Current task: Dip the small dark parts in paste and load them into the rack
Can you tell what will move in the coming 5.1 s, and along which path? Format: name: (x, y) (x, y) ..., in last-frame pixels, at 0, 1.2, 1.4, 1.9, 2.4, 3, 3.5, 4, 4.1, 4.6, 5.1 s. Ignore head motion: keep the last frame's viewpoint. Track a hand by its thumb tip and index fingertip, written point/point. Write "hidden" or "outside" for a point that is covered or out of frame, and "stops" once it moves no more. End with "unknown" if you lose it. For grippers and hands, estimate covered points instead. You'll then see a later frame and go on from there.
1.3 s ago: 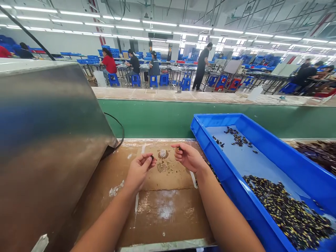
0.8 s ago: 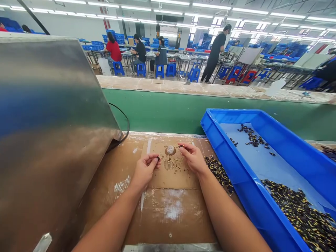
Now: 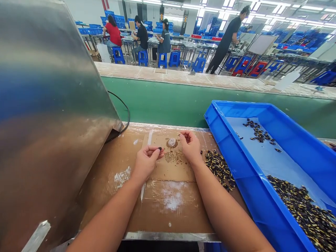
small black and gold part: (180, 134) (172, 136) (173, 137) (173, 136) (177, 134) (171, 147) (168, 148) (169, 150) (170, 151) (165, 151) (163, 153)
right hand: (180, 135)/(179, 134) (175, 137)/(170, 135) (175, 137)/(171, 135) (176, 137)/(171, 134) (180, 135)/(177, 133) (174, 144)/(173, 144) (170, 146)/(168, 146) (171, 148)/(170, 148) (172, 148)/(171, 150) (168, 154)/(165, 150) (167, 156)/(163, 151)

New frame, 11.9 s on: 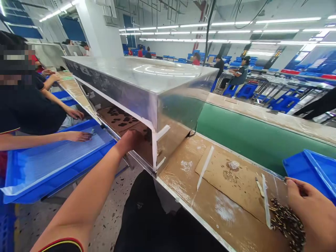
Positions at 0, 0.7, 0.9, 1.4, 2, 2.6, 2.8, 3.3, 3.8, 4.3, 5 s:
small dark brown part: hidden hidden hidden (225, 156) (229, 161) (229, 161) (229, 161) (225, 156) (227, 156) (235, 162) (236, 161)
small black and gold part: (285, 180) (252, 157) (248, 157) (245, 157) (241, 157) (240, 157) (241, 157) (244, 158) (247, 163) (242, 168) (241, 168)
right hand: (288, 179)/(282, 179) (254, 157)/(251, 156) (250, 157)/(246, 155) (248, 157)/(243, 155) (245, 158)/(240, 156) (245, 159)/(239, 156) (245, 159)/(240, 156) (247, 159)/(242, 156) (251, 164)/(247, 160) (242, 173)/(243, 168) (242, 173)/(243, 168)

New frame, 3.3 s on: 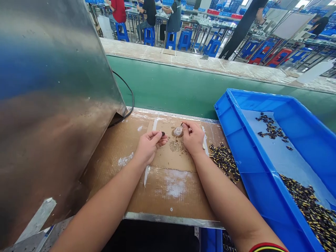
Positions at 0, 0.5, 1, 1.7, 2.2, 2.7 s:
small dark brown part: (163, 134) (163, 134) (169, 141) (170, 139) (170, 142) (171, 143)
small black and gold part: (182, 124) (182, 135) (176, 146) stops
left hand: (165, 131)/(163, 134) (164, 134)/(161, 134) (169, 138)/(166, 141) (170, 138)/(168, 139) (172, 141)/(170, 143) (173, 141)/(171, 143)
right hand: (185, 124)/(181, 123) (185, 134)/(182, 131) (177, 153)/(177, 146) (178, 151)/(178, 145) (177, 152)/(176, 148) (177, 152)/(175, 148)

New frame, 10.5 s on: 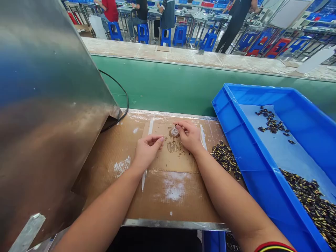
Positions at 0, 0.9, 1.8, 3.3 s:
small dark brown part: (165, 138) (163, 138) (170, 144) (171, 149)
small black and gold part: (175, 126) (176, 125) (177, 144) (174, 152)
left hand: (166, 139)/(164, 138) (163, 137)/(162, 139) (172, 148)/(170, 144) (171, 150)/(170, 149)
right hand: (178, 125)/(173, 124) (179, 124)/(174, 122) (181, 145)/(180, 142) (177, 157)/(175, 153)

